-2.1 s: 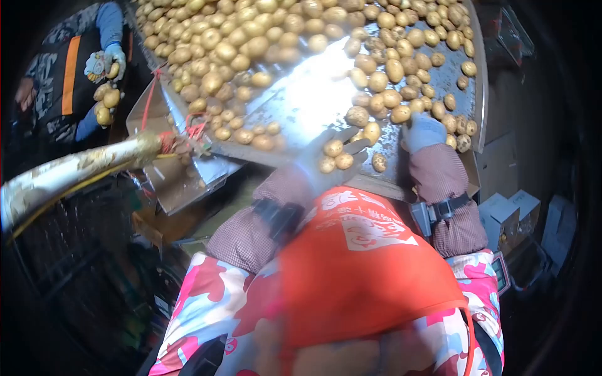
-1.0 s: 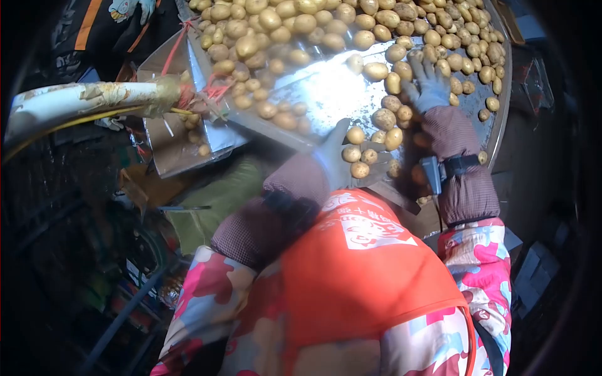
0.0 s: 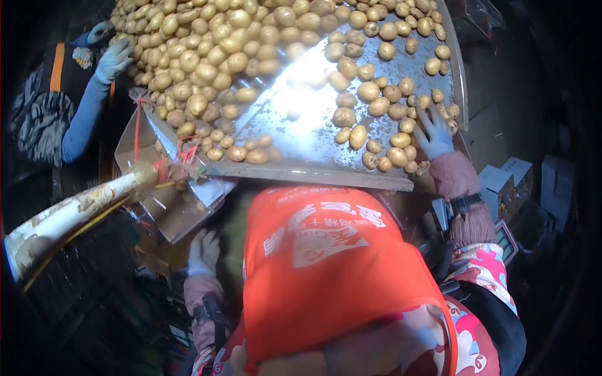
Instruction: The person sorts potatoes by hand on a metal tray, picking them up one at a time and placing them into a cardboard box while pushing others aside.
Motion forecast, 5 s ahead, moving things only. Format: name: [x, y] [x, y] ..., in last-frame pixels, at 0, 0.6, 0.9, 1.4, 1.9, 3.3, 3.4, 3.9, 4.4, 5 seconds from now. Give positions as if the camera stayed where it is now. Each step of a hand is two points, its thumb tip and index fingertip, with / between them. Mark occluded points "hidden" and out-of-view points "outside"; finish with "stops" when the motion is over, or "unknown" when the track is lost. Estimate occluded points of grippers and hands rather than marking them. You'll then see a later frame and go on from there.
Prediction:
oval yellow potato: [357, 137] [357, 137] [357, 137] [357, 137] [357, 137] [267, 162] [252, 176] hidden hidden hidden
left hand: [207, 247]/[209, 239] [331, 134]/[325, 114] [323, 142]/[327, 135] [363, 151]/[364, 147] [345, 144]/[346, 137] [270, 182]/[259, 148] [240, 194]/[235, 167] [140, 255]/[138, 250] [259, 144]/[266, 144] [255, 136]/[263, 138]
right hand: [417, 129]/[420, 105] [413, 162]/[416, 149] [430, 155]/[437, 141] [412, 135]/[416, 124] [390, 142]/[393, 122] [322, 133]/[314, 107] [298, 156]/[282, 125] [300, 149]/[283, 131] [412, 134]/[421, 114] [330, 58]/[330, 56]

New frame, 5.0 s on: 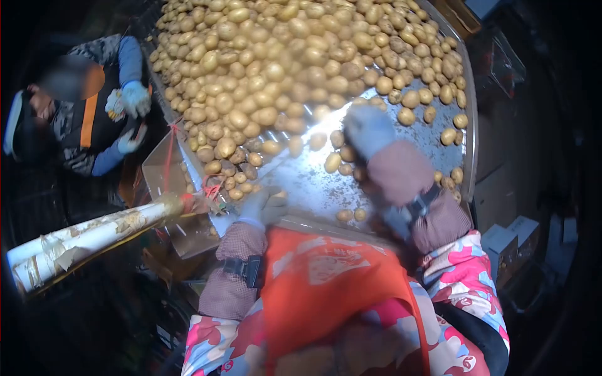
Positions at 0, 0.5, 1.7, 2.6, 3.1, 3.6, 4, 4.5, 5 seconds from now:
small yellow potato: [277, 196] [276, 197] [273, 233] [188, 278] hidden hidden hidden hidden hidden
left hand: [273, 189]/[281, 190] [273, 186]/[275, 192] [277, 214]/[286, 211] [177, 278]/[181, 266] [138, 252]/[142, 248] [201, 229]/[204, 224] [275, 197]/[291, 202] [272, 187]/[287, 196] [270, 187]/[287, 197]
right hand: [350, 131]/[350, 127] [350, 126]/[349, 118] [304, 99]/[304, 71] [315, 214]/[299, 202] [317, 211]/[303, 198] [318, 216]/[315, 200] [382, 230]/[393, 212] [347, 162]/[340, 150] [409, 168]/[407, 145]

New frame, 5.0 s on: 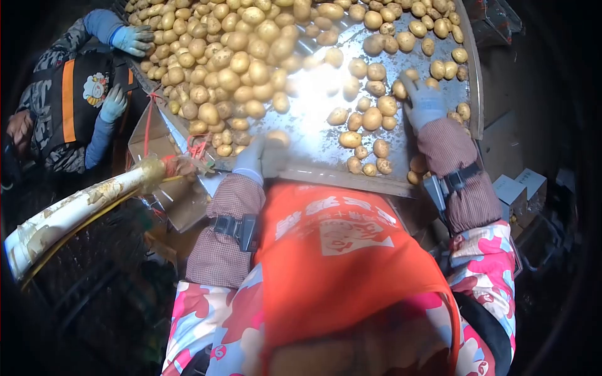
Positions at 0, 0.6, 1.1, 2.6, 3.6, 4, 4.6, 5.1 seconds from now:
oval yellow potato: [277, 139] [278, 138] [278, 138] [337, 146] stops
handful of small potatoes: [369, 166] [369, 166] [369, 166] hidden [387, 149] [308, 128] [258, 152] [263, 154]
left hand: [259, 134]/[279, 143] [261, 134]/[280, 143] [260, 134]/[279, 144] [386, 164]/[383, 160] [389, 156]/[387, 149] [308, 122]/[324, 114] [257, 143]/[271, 136] [259, 145]/[273, 140]
right hand: [412, 100]/[406, 75] [403, 110]/[398, 96] [357, 106]/[360, 92] [399, 160]/[395, 152] [403, 123]/[401, 115] [329, 68]/[325, 55] [340, 62]/[340, 52] [382, 57]/[379, 48]

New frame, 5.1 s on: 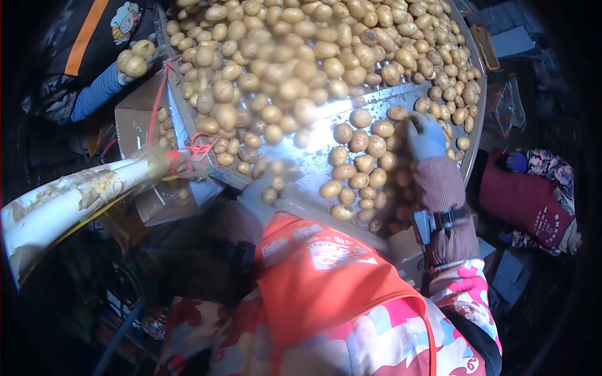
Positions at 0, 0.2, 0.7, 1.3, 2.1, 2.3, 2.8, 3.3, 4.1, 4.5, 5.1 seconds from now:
handful of small potatoes: [271, 180] [271, 180] [308, 167] [316, 154] [281, 207] [258, 219] [169, 282] hidden hidden hidden hidden
small blemished potato: hidden hidden hidden hidden hidden hidden hidden hidden hidden [185, 263] [205, 237]
left hand: [270, 171]/[282, 169] [273, 167]/[289, 167] [294, 150]/[319, 148] [328, 160]/[337, 150] [271, 189]/[288, 189] [241, 207]/[260, 201] [161, 286]/[163, 276] [199, 232]/[216, 223] [183, 260]/[193, 246] [179, 256]/[182, 249] [190, 217]/[197, 217]
right hand: [410, 132]/[409, 122] [403, 112]/[399, 101] [356, 131]/[360, 117] [343, 142]/[352, 122] [385, 145]/[402, 120] [328, 177]/[326, 153] [237, 186]/[217, 176] [226, 206]/[217, 187] [216, 182]/[214, 166] [248, 100]/[237, 76] [231, 259]/[213, 244]

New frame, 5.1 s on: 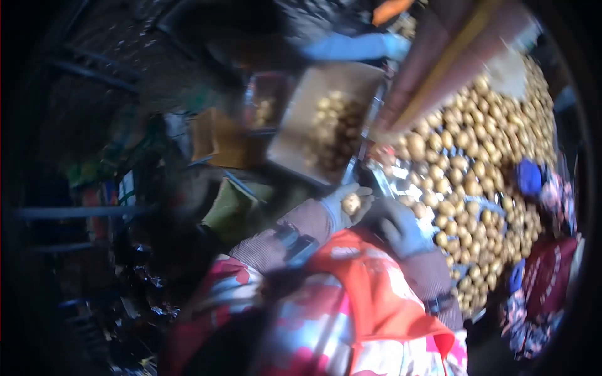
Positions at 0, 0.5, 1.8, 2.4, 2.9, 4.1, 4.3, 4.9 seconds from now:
small blemished potato: [351, 203] hidden [278, 52] hidden hidden hidden hidden hidden
oval tan potato: hidden hidden hidden hidden hidden [423, 206] [428, 208] [412, 235]
left hand: [355, 181]/[360, 185] [324, 136]/[328, 142] [279, 51]/[278, 48] [408, 206]/[402, 215] [429, 206]/[421, 218] [423, 201]/[416, 215] [429, 202]/[425, 214] [423, 240]/[429, 236]
right hand: [388, 226]/[386, 206] [432, 243]/[443, 229] [439, 244]/[448, 232] [448, 273]/[458, 267] [483, 251]/[491, 246] [476, 264]/[485, 263] [480, 246]/[487, 248] [476, 233]/[482, 218]

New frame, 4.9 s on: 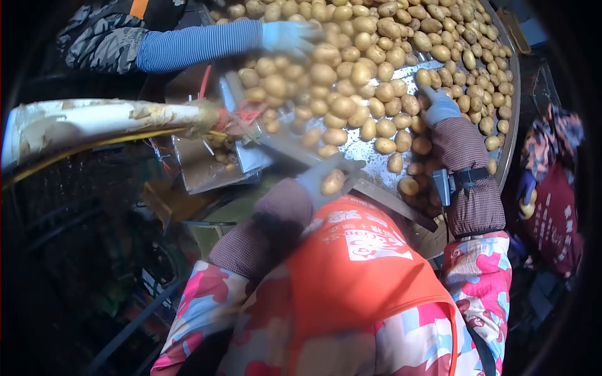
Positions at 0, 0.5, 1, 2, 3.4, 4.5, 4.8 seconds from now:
oval tan potato: [332, 182] [305, 191] hidden hidden hidden hidden hidden
round yellow potato: [423, 79] [318, 170] hidden hidden hidden hidden hidden
left hand: [349, 178]/[356, 168] [306, 166]/[321, 161] [249, 159]/[262, 158] [224, 172]/[225, 162] [299, 155]/[308, 153] [400, 129]/[410, 113] [418, 138]/[423, 125]
right hand: [426, 117]/[422, 92] [412, 147]/[416, 137] [325, 124]/[330, 98] [374, 79]/[387, 58] [390, 175]/[393, 159] [482, 92]/[486, 85] [471, 102]/[472, 98]

